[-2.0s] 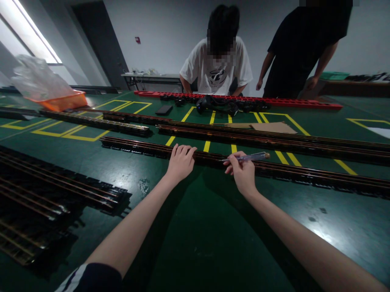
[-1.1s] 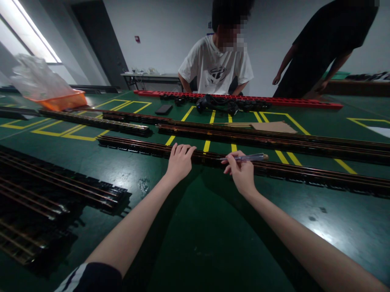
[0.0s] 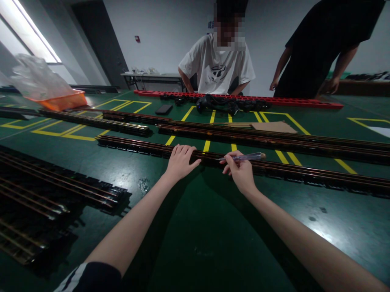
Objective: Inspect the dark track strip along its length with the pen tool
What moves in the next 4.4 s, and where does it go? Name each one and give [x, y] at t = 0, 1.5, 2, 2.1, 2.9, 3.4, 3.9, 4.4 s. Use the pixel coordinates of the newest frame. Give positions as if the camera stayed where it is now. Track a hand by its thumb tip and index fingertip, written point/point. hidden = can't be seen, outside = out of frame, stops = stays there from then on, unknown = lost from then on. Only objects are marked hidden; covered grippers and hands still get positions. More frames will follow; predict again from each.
dark track strip with copper rails: [222, 161] [215, 160] [213, 160] [213, 160] [210, 160] stops
left hand: [199, 159]/[195, 150] [192, 156]/[195, 148] [190, 156]/[195, 148] [190, 156]/[196, 148] [187, 156]/[195, 148] [194, 158]/[196, 150] [200, 158]/[194, 150] [198, 158]/[195, 149]

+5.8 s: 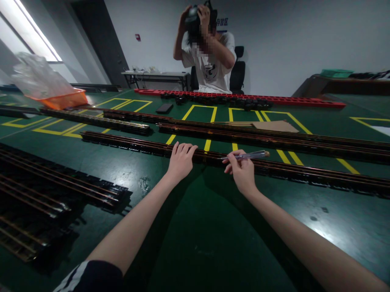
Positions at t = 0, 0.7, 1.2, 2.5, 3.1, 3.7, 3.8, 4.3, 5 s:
dark track strip with copper rails: [199, 157] [198, 156] [198, 156] [190, 155] [189, 155] stops
left hand: [189, 155]/[197, 148] [188, 156]/[197, 150] [201, 158]/[196, 149] [191, 156]/[197, 147] [190, 156]/[197, 148] [190, 156]/[198, 148] [189, 156]/[198, 148] [189, 156]/[199, 149] [201, 159]/[197, 149]

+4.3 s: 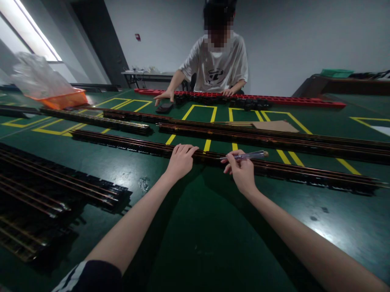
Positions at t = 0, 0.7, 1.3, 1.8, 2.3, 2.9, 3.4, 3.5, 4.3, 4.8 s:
dark track strip with copper rails: [186, 154] [186, 154] [186, 154] [184, 154] [180, 153] [175, 152] stops
left hand: [189, 156]/[198, 149] [201, 159]/[197, 149] [200, 158]/[197, 150] [199, 157]/[196, 149] [194, 156]/[196, 148] [190, 155]/[197, 148] stops

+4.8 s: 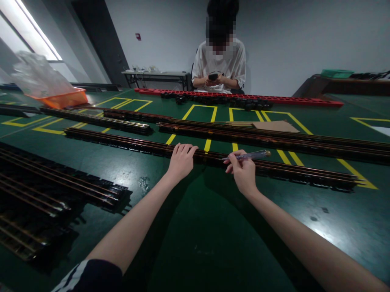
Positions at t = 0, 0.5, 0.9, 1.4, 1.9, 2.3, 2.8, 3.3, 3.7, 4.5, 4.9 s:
dark track strip with copper rails: [174, 152] [174, 152] [173, 152] [173, 152] [172, 151] [169, 151] [164, 150] stops
left hand: [189, 156]/[197, 148] [189, 156]/[199, 148] [200, 160]/[199, 150] [202, 158]/[198, 150] [200, 157]/[197, 149] [196, 156]/[197, 148] [192, 155]/[197, 148] stops

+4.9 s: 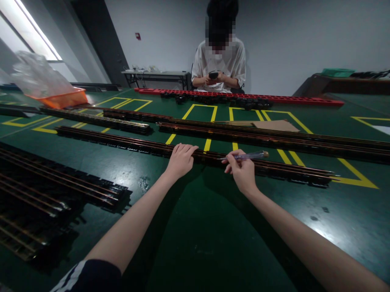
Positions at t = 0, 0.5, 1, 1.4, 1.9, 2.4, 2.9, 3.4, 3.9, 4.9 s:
dark track strip with copper rails: [161, 149] [161, 150] [162, 149] [166, 149] [169, 150] [172, 150] [171, 150] [169, 150] stops
translucent pen tool: [246, 157] [245, 156] [247, 153] [246, 153] [246, 157] [251, 157] [257, 155] [262, 155] stops
left hand: [190, 155]/[197, 148] [201, 159]/[197, 149] [203, 158]/[197, 149] [203, 156]/[197, 149] [202, 155]/[198, 149] [202, 155]/[209, 150] [202, 155]/[208, 149] [201, 155]/[208, 149] [198, 156]/[209, 149] [214, 159]/[208, 150]
right hand: [227, 155]/[227, 158] [227, 155]/[227, 159] [227, 152]/[228, 157] [227, 152]/[227, 156] [228, 158]/[229, 160] [234, 154]/[233, 159] [240, 152]/[237, 159] [244, 151]/[241, 159] stops

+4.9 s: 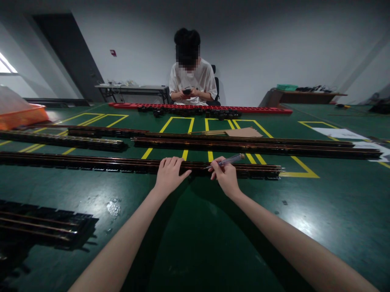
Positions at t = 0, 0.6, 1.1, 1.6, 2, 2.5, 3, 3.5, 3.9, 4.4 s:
dark track strip with copper rails: [139, 165] [136, 166] [129, 165] [125, 165] stops
left hand: [189, 169]/[183, 161] [184, 167]/[184, 159] [178, 167]/[185, 160] [176, 167]/[185, 160] [176, 167]/[185, 160] [175, 168]/[185, 160] [176, 167]/[184, 160] [176, 167]/[184, 160] [182, 169]/[184, 161] [189, 170]/[184, 161]

